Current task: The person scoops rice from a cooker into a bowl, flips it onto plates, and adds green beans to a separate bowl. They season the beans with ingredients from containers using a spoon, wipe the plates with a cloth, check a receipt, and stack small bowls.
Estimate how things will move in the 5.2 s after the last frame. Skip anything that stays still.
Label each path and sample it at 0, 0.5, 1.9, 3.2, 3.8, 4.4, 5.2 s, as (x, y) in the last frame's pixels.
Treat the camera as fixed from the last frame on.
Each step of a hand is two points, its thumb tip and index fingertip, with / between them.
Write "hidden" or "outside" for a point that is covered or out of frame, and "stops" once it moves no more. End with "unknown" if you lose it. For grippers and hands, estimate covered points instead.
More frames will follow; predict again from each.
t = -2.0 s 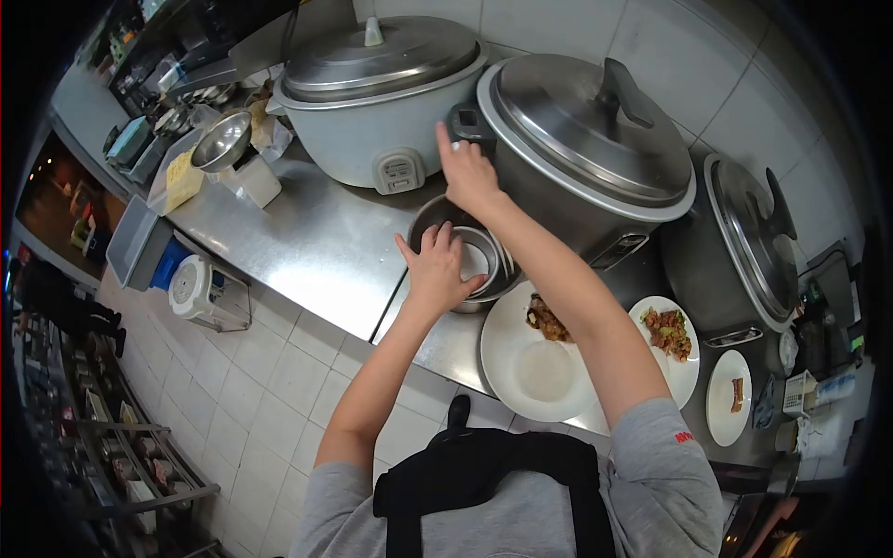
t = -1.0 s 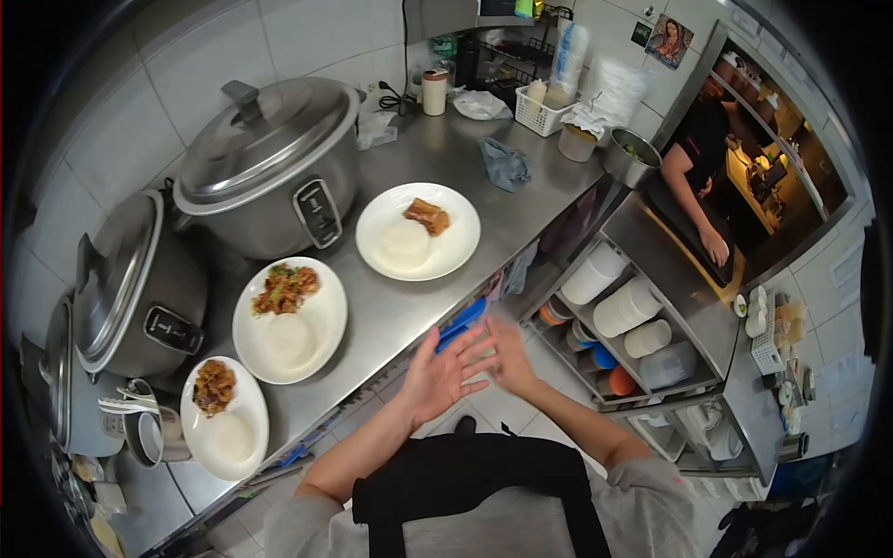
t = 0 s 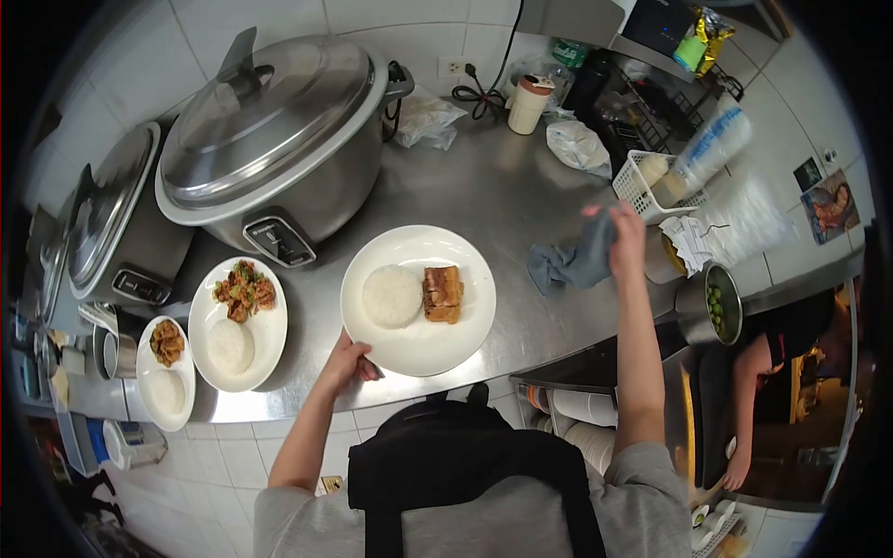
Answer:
white plate with rice and pork belly: (419, 300) (441, 303) (631, 454) (658, 503) stops
blue-gray cloth: (575, 257) (540, 275) (610, 351) stops
left hand: (367, 344)/(365, 322) (393, 347)/(386, 325) (603, 465)/(612, 437) outside outside outside outside
right hand: (599, 213)/(596, 205) (534, 315)/(514, 311) outside outside outside outside outside

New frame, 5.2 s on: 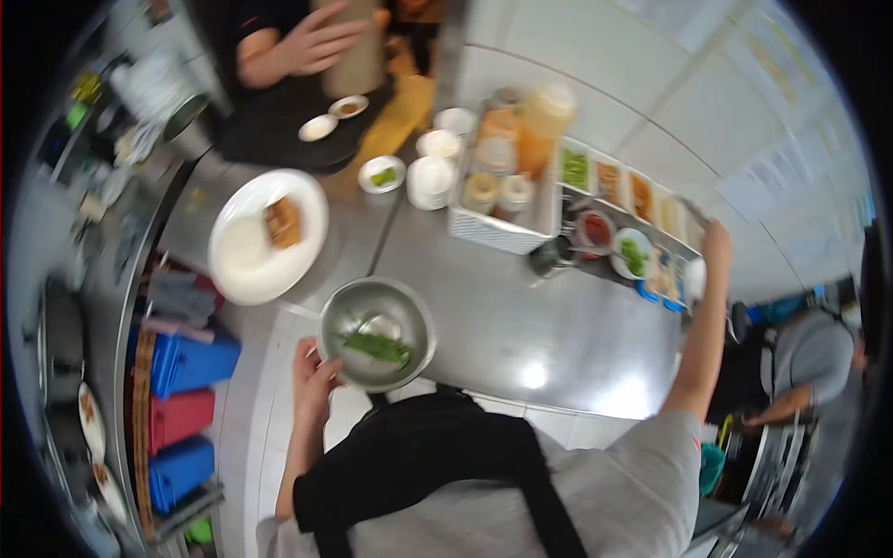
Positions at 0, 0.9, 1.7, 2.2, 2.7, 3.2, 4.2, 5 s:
steel mixing bowl: (375, 333) (261, 346) (232, 342) (224, 358) (232, 348) (241, 339) (375, 321) (645, 241)
metal tongs: hidden (276, 340) (221, 251) (229, 237) (209, 316) (225, 335) (724, 205) hidden
small bunch of green beans: (374, 343) (273, 342) (227, 248) (233, 239) (240, 235) stops
left hand: (338, 356)/(324, 338) (246, 370)/(231, 358) (218, 371)/(207, 362) (210, 387)/(199, 382) (213, 382)/(200, 375) (217, 376)/(203, 370) (329, 339)/(316, 315) (659, 229)/(652, 209)
right hand: (702, 225)/(704, 225) (297, 348)/(308, 331) (233, 245)/(240, 233) (241, 231)/(246, 217) (220, 302)/(225, 286) (241, 325)/(246, 313) (711, 235)/(717, 235) (715, 231)/(704, 220)

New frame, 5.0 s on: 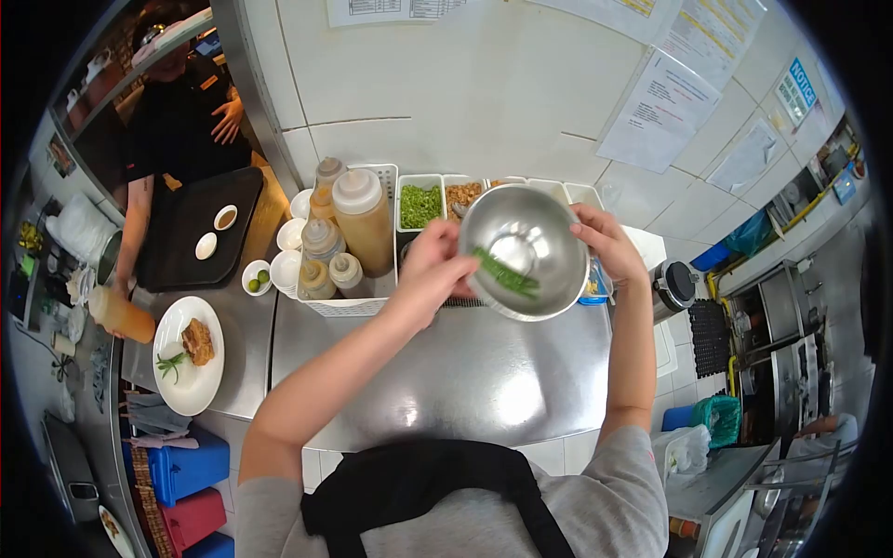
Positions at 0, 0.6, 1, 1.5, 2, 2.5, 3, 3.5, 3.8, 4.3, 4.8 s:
white plate with rice and red-green stir-fry: (116, 531) (116, 531) (116, 531) (116, 531) (116, 531) (115, 526) (107, 468) (104, 450) stops
white plate with rice and brown mushroom stew: hidden hidden hidden hidden hidden outside (135, 551) (128, 528) stops
blue-gray cloth: (98, 375) (98, 375) (98, 375) (98, 375) (98, 375) (98, 375) (98, 375) (98, 375) (106, 364) (80, 365) (99, 391)
steel mixing bowl: (523, 251) (594, 196) hidden hidden hidden hidden hidden hidden hidden hidden hidden
left hand: (476, 255)/(467, 234) (281, 413)/(287, 384) (211, 497)/(209, 471) (180, 556)/(158, 544) outside outside outside (136, 542)/(141, 539) (121, 509)/(124, 506) (114, 487)/(117, 487) (115, 481)/(115, 483)
right hand: (576, 216)/(562, 208) (624, 177)/(647, 176) (203, 518)/(176, 486) (173, 536)/(186, 544) (121, 519)/(126, 518) (118, 510)/(118, 505) (111, 451)/(111, 445) (88, 374)/(87, 362) (90, 338)/(92, 337) (57, 348)/(60, 349) (101, 432)/(101, 435)

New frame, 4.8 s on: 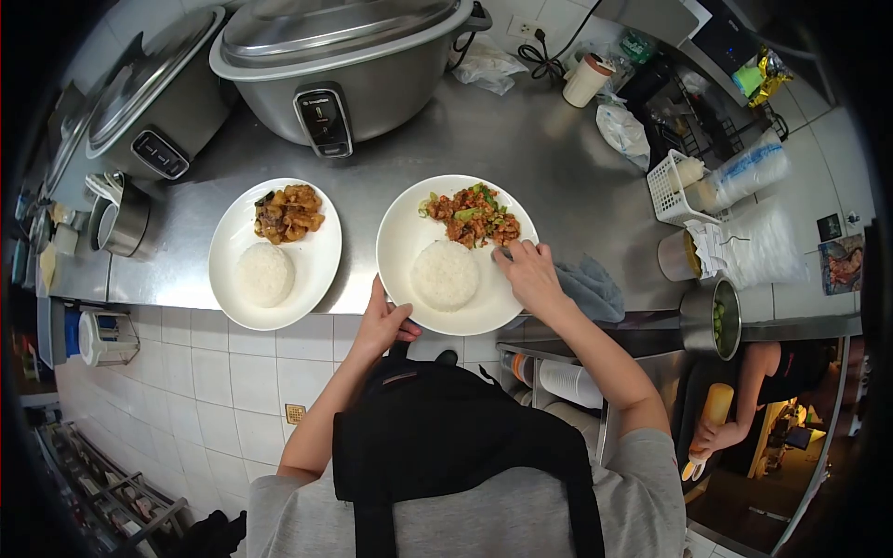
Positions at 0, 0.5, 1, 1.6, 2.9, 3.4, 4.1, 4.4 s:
white plate with rice and red-green stir-fry: (456, 254) (456, 254) (448, 238) (448, 238) (488, 247) (513, 254) (537, 275) (547, 276)
blue-gray cloth: (586, 286) (583, 286) (559, 266) (560, 262) (566, 265) (583, 248) (604, 276) (586, 335)
left hand: (409, 303)/(386, 266) (402, 297)/(383, 259) (388, 279)/(368, 242) (384, 269)/(372, 231) (415, 249)/(419, 211) (450, 267)/(445, 253) (477, 277)/(481, 273) (493, 293)/(495, 276)
right hand: (510, 273)/(497, 259) (529, 272)/(515, 258) (521, 177)/(510, 170) (514, 181)/(500, 182) (509, 183)/(496, 186) (595, 234)/(589, 222) (608, 304)/(604, 290) (581, 365)/(577, 345)

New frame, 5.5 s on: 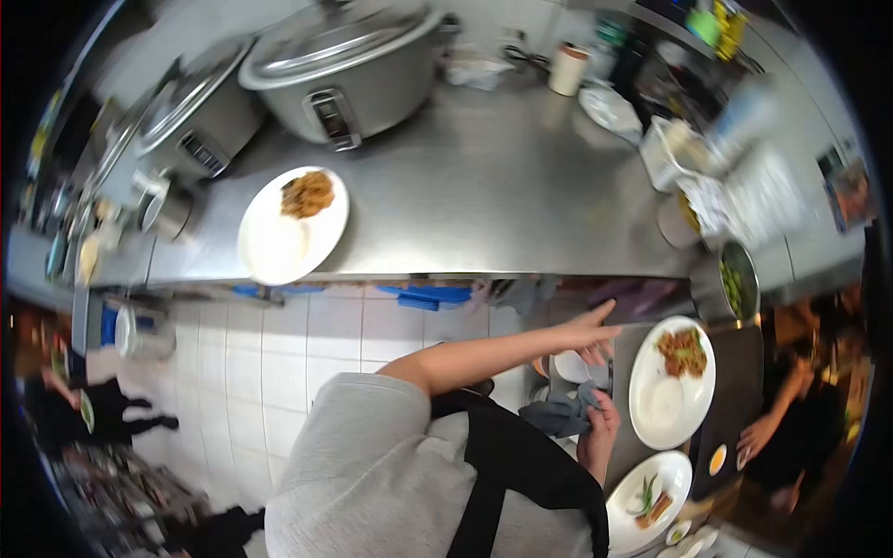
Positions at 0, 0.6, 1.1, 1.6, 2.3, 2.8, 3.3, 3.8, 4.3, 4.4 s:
white plate with rice and brown mushroom stew: (293, 225) (293, 226) (397, 214) (433, 213) (472, 210) (520, 206) (529, 203) (524, 213) stops
blue-gray cloth: (561, 413) (519, 222) (485, 228) (518, 228) (553, 244) (584, 259) (571, 272) (557, 285) stops
left hand: (616, 326)/(607, 302) (243, 256)/(241, 244) (336, 239)/(336, 216) (371, 233)/(372, 208) (430, 263)/(427, 252) (499, 271)/(500, 259) (470, 173)/(477, 180) (464, 191)/(472, 193) stops
right hand: (588, 405)/(589, 385) (526, 156)/(527, 144) (472, 203)/(468, 189) (472, 223)/(461, 213) (547, 215)/(551, 201) (589, 238)/(597, 225) (579, 232)/(576, 228) (581, 241)/(570, 228) (570, 225)/(561, 216) (578, 223)/(571, 220)

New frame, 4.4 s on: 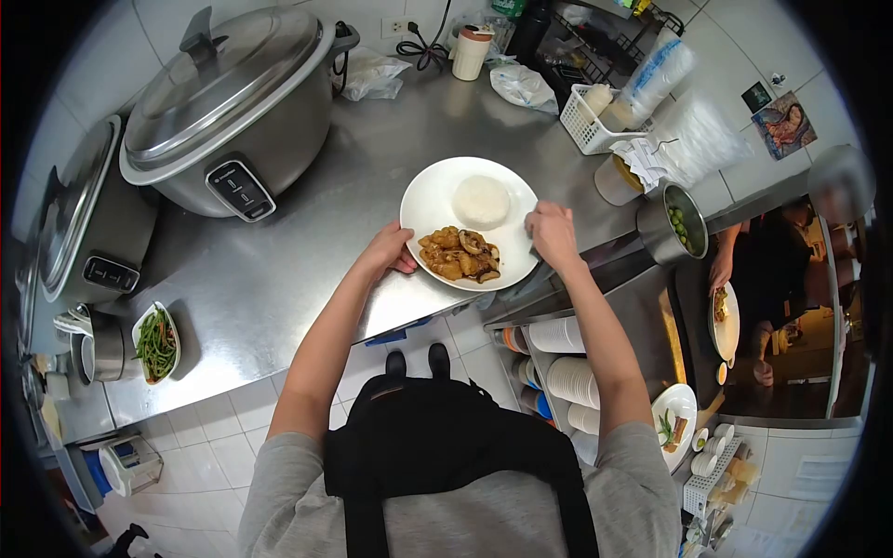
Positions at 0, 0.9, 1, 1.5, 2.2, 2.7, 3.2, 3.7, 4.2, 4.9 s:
white plate with rice and brown mushroom stew: (472, 223) (488, 225) (489, 225) (486, 225) (482, 223) (478, 222) (464, 232) (518, 284) (669, 339) (657, 354)
blue-gray cloth: (527, 280) hidden hidden hidden (548, 249) (548, 257) (575, 212) (542, 196) stops
left hand: (411, 227)/(416, 225) (413, 230)/(415, 228) (412, 230)/(415, 228) (412, 230)/(415, 229) (411, 230)/(414, 226) (410, 229)/(414, 225) (399, 262)/(397, 244) (438, 306)/(436, 281) (624, 339)/(619, 318) (223, 325)/(224, 323)
right hand: (535, 224)/(526, 222) (511, 215)/(538, 190) (509, 216)/(537, 190) (507, 216)/(537, 190) (547, 176)/(540, 167) (531, 226)/(521, 217) (602, 136)/(605, 133) (580, 349)/(585, 332) (626, 417)/(626, 405) (559, 297)/(558, 281)

